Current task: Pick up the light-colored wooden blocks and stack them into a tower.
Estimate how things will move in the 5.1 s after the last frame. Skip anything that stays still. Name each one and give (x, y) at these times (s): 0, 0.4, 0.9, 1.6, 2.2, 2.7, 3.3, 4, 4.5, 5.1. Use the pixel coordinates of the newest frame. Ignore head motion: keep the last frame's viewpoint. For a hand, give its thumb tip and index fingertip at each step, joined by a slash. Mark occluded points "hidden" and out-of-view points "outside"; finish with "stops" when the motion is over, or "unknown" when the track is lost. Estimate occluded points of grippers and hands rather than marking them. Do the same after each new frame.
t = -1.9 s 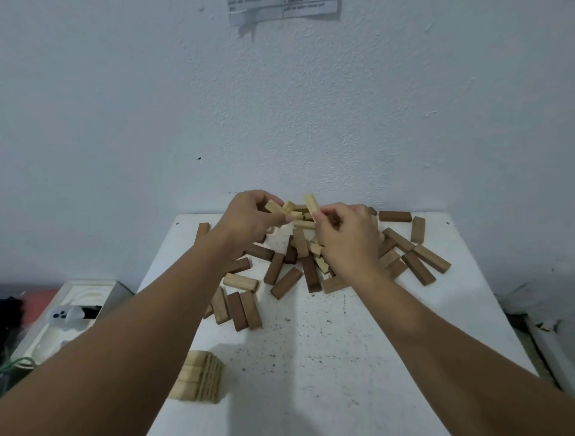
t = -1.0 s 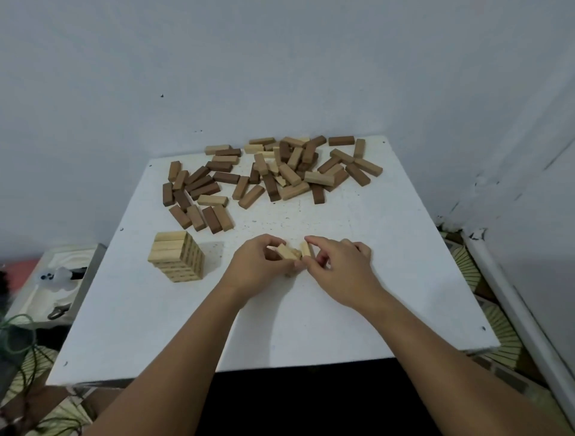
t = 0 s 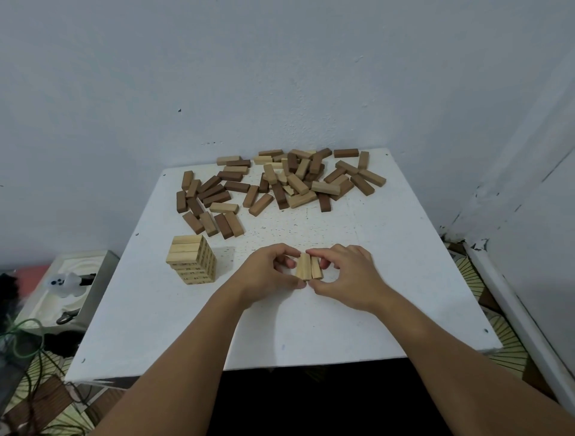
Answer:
set of light wooden blocks: (307, 267) (308, 267) (308, 267) (307, 269) (304, 251) (208, 225) (182, 242) stops
left hand: (305, 284)/(303, 257) (304, 286)/(300, 251) (308, 284)/(304, 254) (308, 284)/(307, 259) (304, 267)/(303, 239) (204, 246)/(204, 207) (174, 260)/(180, 227) (175, 260)/(185, 228) (166, 263)/(172, 230) (166, 262)/(173, 230)
right hand: (308, 278)/(307, 247) (307, 280)/(307, 250) (317, 279)/(314, 243) (312, 283)/(309, 252) (310, 270)/(305, 235) (208, 248)/(207, 210) (182, 258)/(182, 227) (185, 260)/(186, 229) (187, 265)/(194, 228) (188, 262)/(191, 230)

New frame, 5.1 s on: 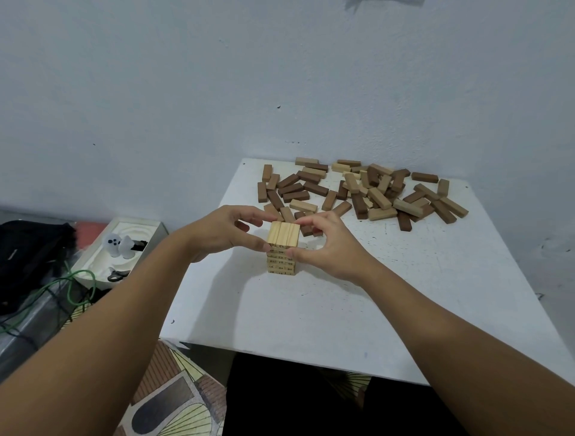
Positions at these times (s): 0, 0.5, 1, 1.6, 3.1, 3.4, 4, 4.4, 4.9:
set of light wooden blocks: hidden hidden hidden hidden (345, 175) (356, 162) (384, 200) (394, 257) (393, 266)
left hand: (270, 248)/(279, 219) (266, 247)/(273, 212) (322, 163)/(321, 162) (353, 173)/(351, 174) (338, 171)/(331, 169) (342, 167)/(337, 164) (377, 200)/(376, 208) (385, 259)/(387, 267) (390, 277)/(386, 262)
right hand: (288, 252)/(293, 222) (294, 243)/(305, 205) (372, 218)/(372, 203) (383, 186)/(375, 171) (361, 181)/(356, 178) (373, 163)/(371, 164) (394, 206)/(395, 199) (403, 262)/(400, 249) (397, 275)/(397, 265)

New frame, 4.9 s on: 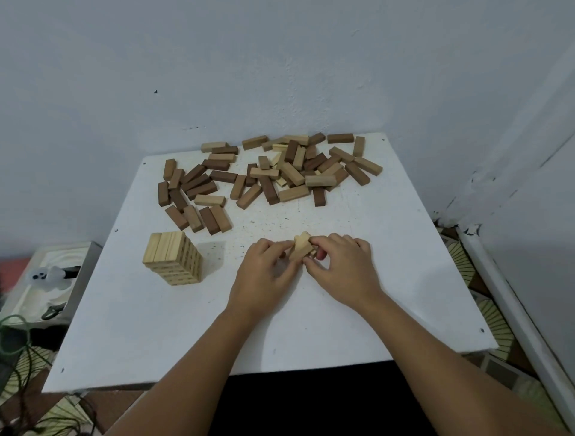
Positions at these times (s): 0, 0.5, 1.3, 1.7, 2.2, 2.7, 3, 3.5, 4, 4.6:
set of light wooden blocks: (302, 247) (295, 250) (291, 250) (291, 250) stops
left hand: (299, 260)/(295, 244) (291, 256)/(277, 275) (276, 247)/(279, 246) (284, 266)/(283, 233) (292, 266)/(289, 240) (295, 272)/(280, 240) (288, 265)/(286, 240) (308, 273)/(282, 258) (291, 269)/(280, 232) (289, 271)/(276, 242)
right hand: (306, 255)/(308, 244) (311, 258)/(312, 257) (308, 262)/(304, 239) (301, 259)/(303, 244) (302, 260)/(303, 236) (307, 261)/(306, 233) (307, 263)/(312, 243) (312, 254)/(315, 239) (302, 264)/(311, 245) (304, 265)/(311, 253)

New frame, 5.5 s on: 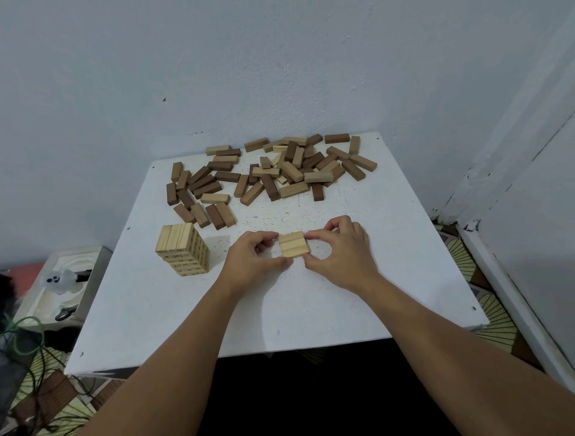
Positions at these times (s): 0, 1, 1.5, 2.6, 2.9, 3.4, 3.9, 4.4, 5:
set of light wooden blocks: (294, 245) (294, 245) (293, 244) (294, 245) (294, 246) (294, 246) (297, 247) (261, 197) (176, 224)
left hand: (290, 259)/(278, 234) (290, 261)/(279, 233) (291, 260)/(281, 232) (290, 260)/(280, 234) (290, 259)/(281, 235) (291, 259)/(283, 234) (293, 259)/(290, 237) (256, 214)/(248, 182) (163, 245)/(158, 214)
right hand: (303, 252)/(306, 232) (303, 257)/(314, 238) (302, 256)/(310, 248) (301, 253)/(305, 223) (301, 254)/(305, 224) (301, 255)/(304, 227) (304, 261)/(304, 234) (268, 218)/(267, 185) (177, 242)/(178, 210)

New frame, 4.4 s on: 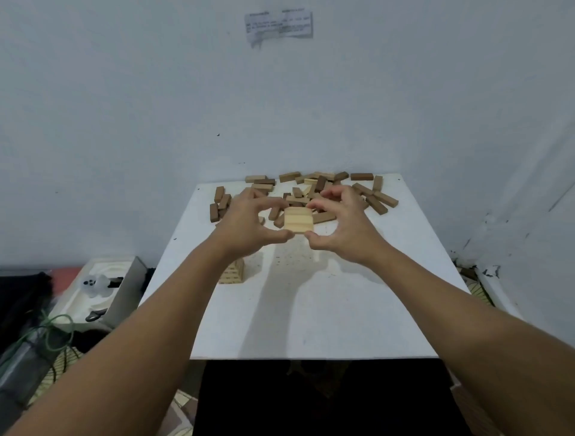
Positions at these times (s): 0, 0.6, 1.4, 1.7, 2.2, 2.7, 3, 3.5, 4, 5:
set of light wooden blocks: (298, 219) (222, 236) (222, 244) stops
light wooden block: hidden hidden hidden hidden hidden hidden (233, 239) (249, 248) (244, 229) (221, 232)
left hand: (296, 233)/(292, 206) (215, 252)/(214, 225) (213, 257)/(215, 231) (211, 258)/(213, 232) (207, 258)/(211, 230) (206, 259)/(211, 234) (191, 243)/(194, 213) (198, 221)/(202, 217) (203, 221)/(207, 218) (209, 226)/(209, 232)
right hand: (304, 237)/(305, 210) (226, 251)/(229, 224) (224, 256)/(229, 232) (224, 255)/(229, 231) (225, 254)/(230, 230) (223, 256)/(228, 232) (239, 224)/(242, 218) (253, 242)/(250, 236) (242, 226)/(246, 227) (229, 230)/(227, 227)

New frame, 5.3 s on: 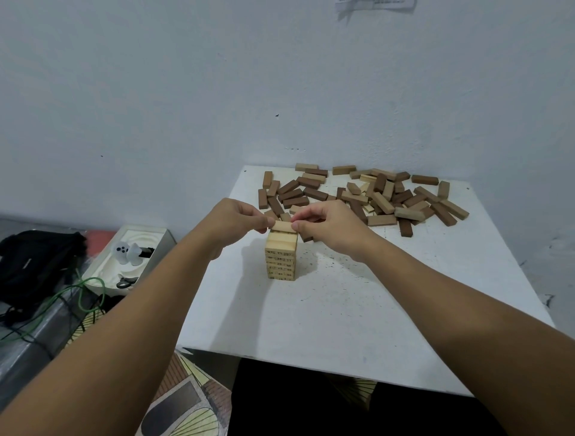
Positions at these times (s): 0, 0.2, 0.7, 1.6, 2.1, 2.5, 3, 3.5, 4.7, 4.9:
left hand: (273, 219)/(270, 227) (273, 217)/(270, 226) (271, 218)/(276, 223) (270, 224)/(275, 226) (274, 191)/(277, 205) (362, 180)/(360, 177) (367, 191)/(359, 196) (367, 186)/(367, 186) (364, 195)/(355, 193) (362, 193)/(348, 187)
right hand: (293, 224)/(291, 221) (294, 225)/(290, 222) (293, 226)/(291, 226) (294, 225)/(292, 228) (320, 213)/(317, 215) (384, 219)/(379, 205) (374, 200)/(369, 190) (381, 190)/(376, 190) (382, 196)/(371, 189) (382, 192)/(381, 191)

